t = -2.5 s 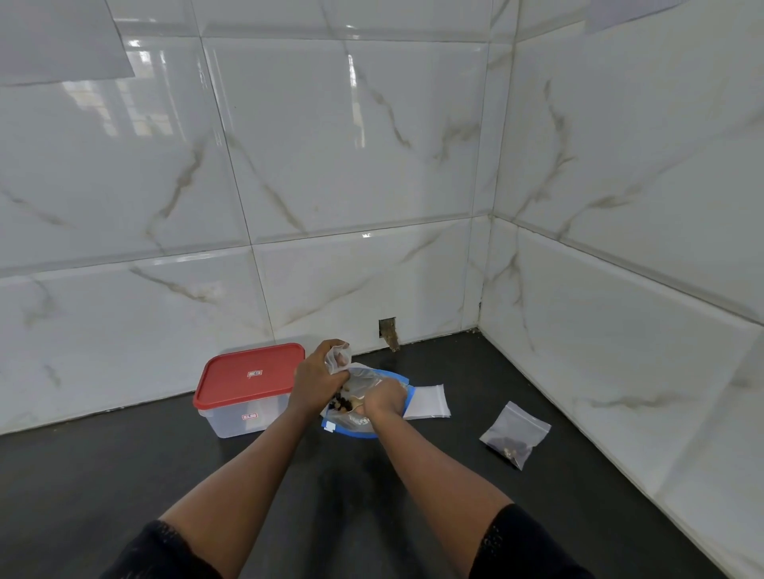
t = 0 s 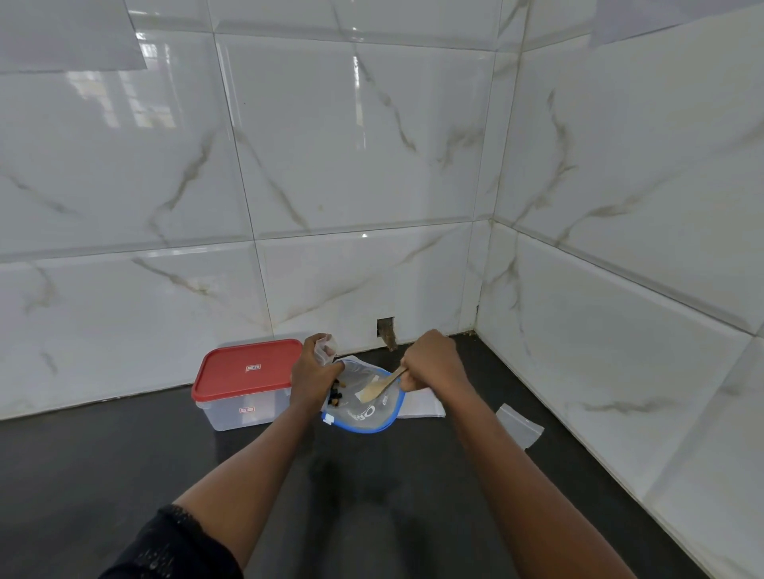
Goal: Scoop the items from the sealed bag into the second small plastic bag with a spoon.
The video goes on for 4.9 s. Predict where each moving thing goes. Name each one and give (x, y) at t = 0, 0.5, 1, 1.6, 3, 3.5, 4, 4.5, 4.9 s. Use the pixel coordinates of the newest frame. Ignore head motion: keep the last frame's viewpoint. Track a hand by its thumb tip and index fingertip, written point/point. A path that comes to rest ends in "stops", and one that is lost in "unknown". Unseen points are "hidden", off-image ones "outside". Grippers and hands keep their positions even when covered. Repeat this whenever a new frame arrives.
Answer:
wooden spoon: hidden (348, 404) (344, 395) (346, 382) (340, 385) (357, 387) (339, 392) (353, 390) (371, 383)
small clear zip bag: (325, 351) (328, 352) (324, 349) (323, 352) (322, 349) (333, 352) (329, 353) (337, 353) (340, 351)

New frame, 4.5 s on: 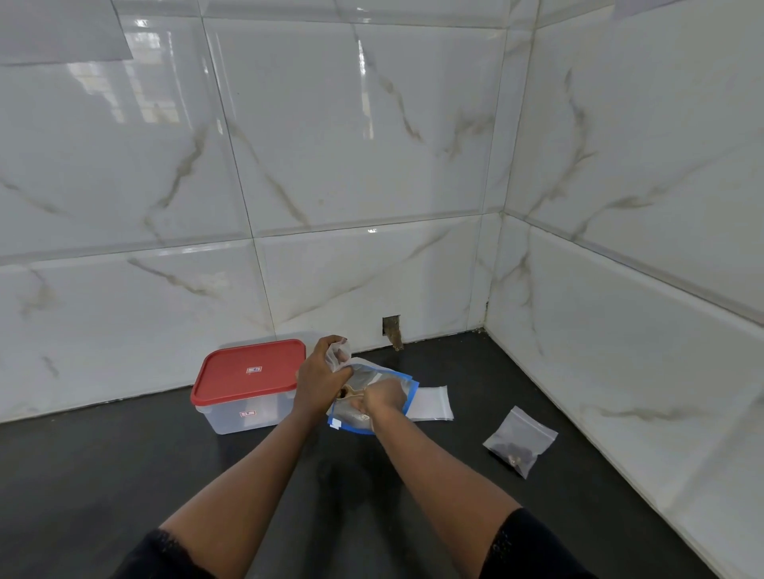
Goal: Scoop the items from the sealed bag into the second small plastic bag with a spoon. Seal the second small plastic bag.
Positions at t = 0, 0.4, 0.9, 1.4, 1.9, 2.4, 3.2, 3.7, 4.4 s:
wooden spoon: (355, 395) (373, 388) (392, 347) (362, 343) (394, 347) (372, 412) (383, 442) stops
large clear bag with blue zipper: (369, 395) (372, 394) (379, 395) (379, 399) (379, 395) (373, 399) (364, 425) stops
small clear zip bag: (338, 356) (341, 354) (344, 357) (344, 361) (343, 357) (344, 359) (382, 361) (412, 390) (415, 396)
left hand: (351, 368)/(344, 339) (359, 361)/(345, 337) (368, 361)/(346, 339) (364, 366)/(344, 346) (366, 360)/(345, 340) (366, 370)/(347, 343) (367, 320)/(381, 351) (400, 370)/(402, 366) (405, 376)/(408, 374)
right hand: (366, 386)/(367, 387) (396, 383)/(394, 384) (430, 326)/(421, 333) (383, 320)/(375, 317) (428, 319)/(421, 330) (385, 415)/(391, 402) (395, 359)/(398, 357) (439, 374)/(433, 371) (444, 381)/(430, 376)

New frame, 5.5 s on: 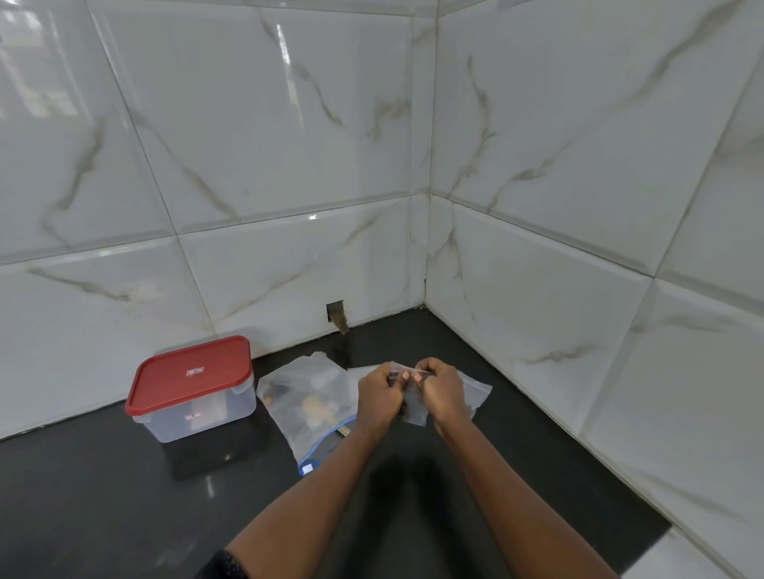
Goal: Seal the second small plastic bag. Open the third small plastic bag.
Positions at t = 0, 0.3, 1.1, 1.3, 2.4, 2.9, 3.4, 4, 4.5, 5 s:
small clear zip bag: (412, 398) (432, 415) (459, 408) (459, 405) stops
small clear zip bag: (362, 377) (362, 377) (362, 377) (362, 377) (382, 366) (369, 357) (359, 379) (363, 402) (356, 416) (361, 399)
left hand: (401, 372)/(406, 371) (421, 382)/(427, 383) (451, 385)/(446, 385) (452, 378)/(446, 374) (373, 378)/(353, 370) (381, 353)/(384, 365) (357, 380)/(369, 378) (353, 388)/(357, 400) (361, 388)/(354, 402) (384, 420)/(364, 373)
right hand: (420, 379)/(411, 375) (440, 397)/(441, 392) (474, 405)/(478, 407) (475, 398)/(480, 401) (406, 373)/(405, 372) (381, 374)/(381, 369) (360, 380)/(364, 379) (381, 385)/(373, 382) (371, 388)/(357, 382) (357, 395)/(364, 381)

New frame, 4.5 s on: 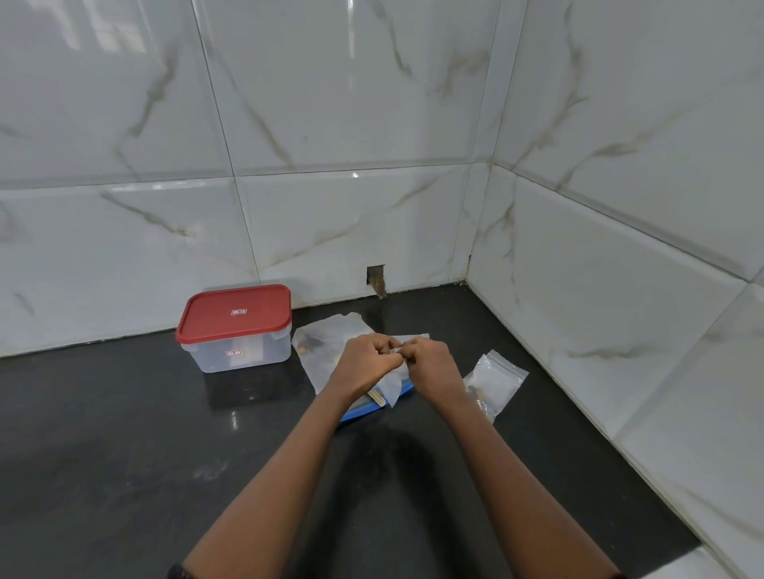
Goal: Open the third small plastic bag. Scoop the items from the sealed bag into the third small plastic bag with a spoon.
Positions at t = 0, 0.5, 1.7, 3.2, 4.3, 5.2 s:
wooden spoon: (375, 396) hidden (365, 374) hidden (370, 300) hidden
large clear bag with blue zipper: (333, 359) (333, 359) (352, 356) (348, 366) (351, 313) (359, 343)
small clear zip bag: (393, 378) (399, 363) (343, 359) (321, 329) (320, 287) (323, 323)
left hand: (398, 353)/(390, 365) (416, 388)/(401, 339) (353, 371)/(340, 339) (327, 344)/(316, 309) (333, 284)/(314, 270) (335, 325)/(319, 302)
right hand: (407, 356)/(394, 347) (392, 359)/(400, 348) (366, 408)/(367, 394) (337, 396)/(330, 386) (384, 316)/(378, 309) (361, 340)/(353, 340)

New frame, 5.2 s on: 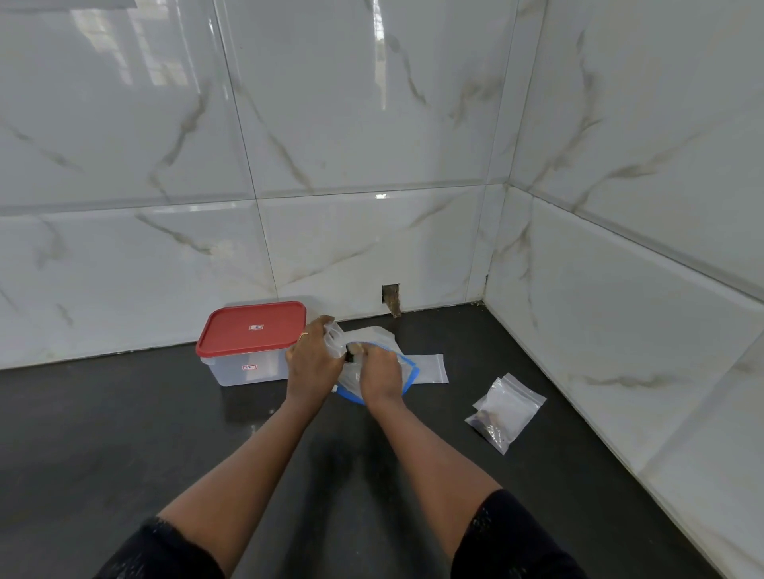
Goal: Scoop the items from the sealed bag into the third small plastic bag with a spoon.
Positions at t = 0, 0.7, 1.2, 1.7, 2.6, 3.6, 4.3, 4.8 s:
wooden spoon: hidden (356, 354) (340, 350) (344, 352) (367, 370) (389, 336) (345, 337) (383, 335)
large clear bag with blue zipper: (371, 361) (360, 358) (350, 353) (349, 354) (361, 362) (369, 375) (369, 376) (362, 367)
small clear zip bag: (334, 340) (318, 326) (317, 323) (310, 320) (327, 337) (337, 358) (336, 354) (323, 340)
left hand: (346, 343)/(331, 320) (343, 336)/(320, 308) (331, 331)/(322, 312) (330, 328)/(316, 316) (345, 346)/(323, 326) (356, 368)/(336, 344) (360, 364)/(331, 336) (342, 346)/(322, 326)
right hand: (372, 358)/(364, 358) (378, 351)/(377, 356) (365, 349)/(358, 350) (368, 352)/(362, 357) (399, 359)/(399, 359) (433, 333)/(419, 332) (370, 321)/(352, 316) (422, 307)/(411, 311)

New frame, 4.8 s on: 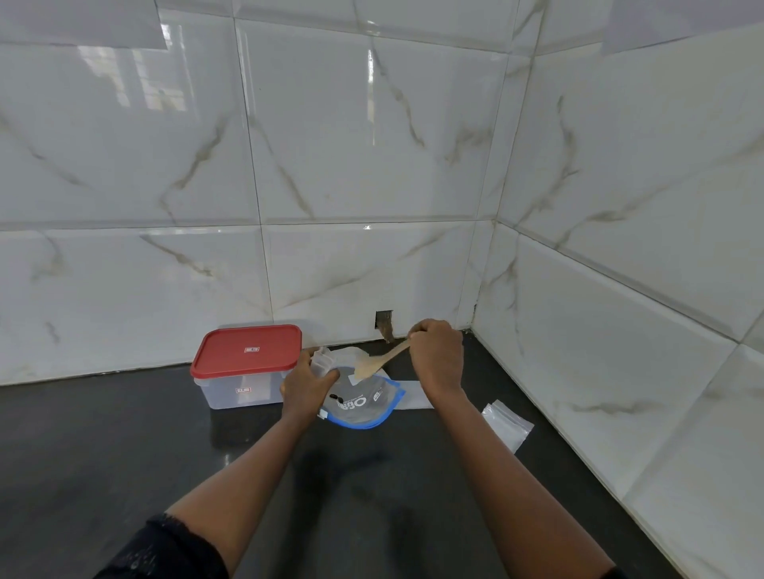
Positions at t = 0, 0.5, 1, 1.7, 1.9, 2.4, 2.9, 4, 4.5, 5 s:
wooden spoon: (382, 359) (363, 407) (345, 400) (332, 378) (329, 374) (329, 373) (343, 377) (396, 352) (364, 342) (349, 343)
large clear bag with blue zipper: (358, 390) (353, 392) (345, 388) (346, 371) (346, 372) (345, 376) (353, 379) (367, 386) (365, 389) (363, 392)
small clear zip bag: (321, 363) (323, 365) (315, 358) (309, 345) (307, 345) (307, 345) (318, 347) (338, 358) (336, 362) (336, 365)
left hand: (340, 370)/(320, 350) (340, 371)/(323, 353) (332, 363)/(315, 347) (327, 346)/(312, 341) (326, 345)/(311, 339) (324, 346)/(311, 338) (333, 350)/(316, 337) (353, 365)/(328, 343) stops
right hand: (419, 332)/(409, 337) (387, 387)/(388, 385) (373, 396)/(374, 391) (357, 375)/(362, 378) (353, 370)/(353, 375) (352, 372)/(345, 376) (369, 379)/(367, 381) (431, 345)/(422, 351) (396, 324)/(387, 324) (369, 327)/(362, 315)

